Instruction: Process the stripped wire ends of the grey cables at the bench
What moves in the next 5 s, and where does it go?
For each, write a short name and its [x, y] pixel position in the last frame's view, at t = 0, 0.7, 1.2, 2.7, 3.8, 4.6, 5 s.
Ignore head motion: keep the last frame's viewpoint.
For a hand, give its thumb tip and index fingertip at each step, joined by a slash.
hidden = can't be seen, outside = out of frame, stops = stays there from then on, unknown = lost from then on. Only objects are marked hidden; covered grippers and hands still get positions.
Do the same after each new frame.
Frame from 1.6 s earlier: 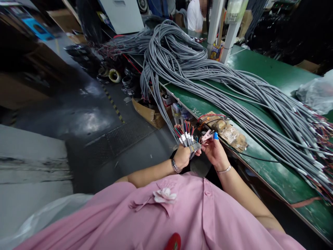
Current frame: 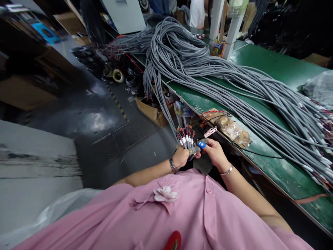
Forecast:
bunch of grey cables with stripped ends: [187, 142] [185, 137] [192, 133] [195, 131] [190, 132] stops
left hand: [200, 147]/[199, 150] [198, 141]/[197, 145] [203, 142]/[201, 144] [204, 141]/[202, 143] [203, 140]/[200, 145] [202, 141]/[199, 146] [200, 141]/[198, 144]
right hand: [199, 144]/[200, 146] [202, 147]/[203, 148] [216, 130]/[207, 134] [217, 129]/[209, 132] [218, 129]/[208, 134] [221, 128]/[208, 133] [215, 130]/[209, 132]

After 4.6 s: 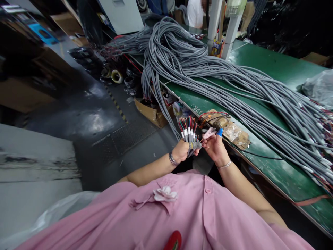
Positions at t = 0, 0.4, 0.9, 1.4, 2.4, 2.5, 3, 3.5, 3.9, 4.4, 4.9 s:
bunch of grey cables with stripped ends: [189, 135] [187, 135] [191, 134] [188, 135] [188, 137] [188, 138] [188, 138] [186, 143] [190, 146] [188, 137] [191, 139]
left hand: [201, 144]/[198, 148] [199, 144]/[197, 147] [202, 143]/[199, 147] [200, 144]/[198, 148] [201, 142]/[201, 146] [201, 142]/[201, 146] [200, 142]/[200, 146] [198, 146]/[198, 152] [202, 151]/[200, 155] [203, 142]/[201, 147] [204, 143]/[202, 147]
right hand: [220, 130]/[207, 135] [214, 132]/[208, 135] [213, 129]/[208, 133] [219, 131]/[207, 135] [217, 131]/[209, 135] [216, 130]/[208, 134] [215, 129]/[209, 132] [206, 144]/[202, 145] [205, 146]/[203, 148] [213, 133]/[207, 138] [215, 130]/[208, 135]

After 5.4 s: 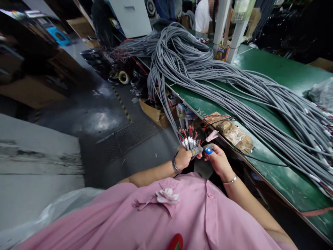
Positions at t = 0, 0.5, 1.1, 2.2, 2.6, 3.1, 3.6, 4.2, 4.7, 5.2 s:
bunch of grey cables with stripped ends: [189, 143] [187, 144] [189, 139] [185, 139] [189, 138] [189, 140] [185, 140] [189, 148] [187, 148] [193, 149]
left hand: [202, 147]/[201, 153] [200, 148]/[199, 153] [203, 143]/[203, 148] [199, 142]/[199, 147] [203, 140]/[202, 145] [202, 141]/[202, 146] [197, 141]/[198, 143] [201, 154]/[199, 158] [199, 155]/[200, 159] [206, 155]/[203, 163]
right hand: [208, 150]/[207, 150] [204, 149]/[205, 150] [217, 132]/[211, 137] [219, 132]/[211, 136] [219, 132]/[211, 135] [220, 133]/[211, 135] [223, 140]/[215, 141] [202, 154]/[201, 149] [204, 156]/[203, 156] [206, 151]/[206, 151]

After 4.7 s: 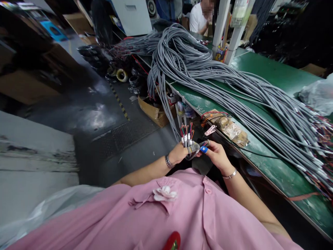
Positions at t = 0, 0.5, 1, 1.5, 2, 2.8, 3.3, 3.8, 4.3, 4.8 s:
bunch of grey cables with stripped ends: [187, 140] [193, 142] [186, 136] [187, 137] [186, 136] [186, 137] [184, 133] [191, 130] stops
left hand: [199, 146]/[199, 151] [205, 146]/[202, 155] [199, 139]/[199, 145] [201, 141]/[199, 148] [199, 140]/[199, 146] [198, 140]/[199, 145] [198, 138]/[197, 143] [203, 138]/[201, 142] stops
right hand: [203, 147]/[203, 148] [205, 143]/[205, 143] [203, 141]/[205, 142] [201, 137]/[201, 141] [201, 137]/[202, 142] [202, 140]/[203, 143] [218, 134]/[209, 138] [217, 129]/[209, 133] [219, 128]/[209, 131] [216, 128]/[209, 130]

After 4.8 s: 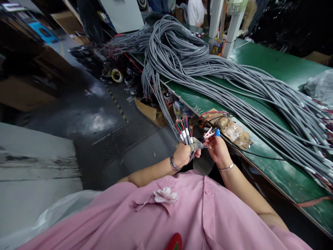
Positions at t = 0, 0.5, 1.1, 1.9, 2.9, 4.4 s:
bunch of grey cables with stripped ends: [186, 137] [188, 136] [184, 137] [185, 138] [185, 136] [190, 144]
left hand: [201, 143]/[199, 149] [203, 142]/[201, 148] [201, 143]/[199, 148] [200, 143]/[199, 148] [201, 140]/[201, 145] [204, 152]/[202, 157]
right hand: [216, 131]/[208, 133] [217, 128]/[209, 132] [215, 131]/[209, 133] [220, 130]/[210, 134] [218, 128]/[210, 133] [202, 148]/[203, 149]

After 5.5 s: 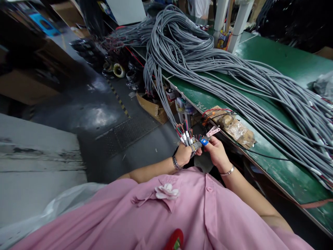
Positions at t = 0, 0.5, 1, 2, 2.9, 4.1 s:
bunch of grey cables with stripped ends: [187, 139] [187, 139] [185, 139] [193, 132] [190, 134] [189, 133]
right hand: [203, 141]/[204, 142] [202, 140]/[204, 143] [204, 142]/[205, 145] [220, 129]/[211, 132] stops

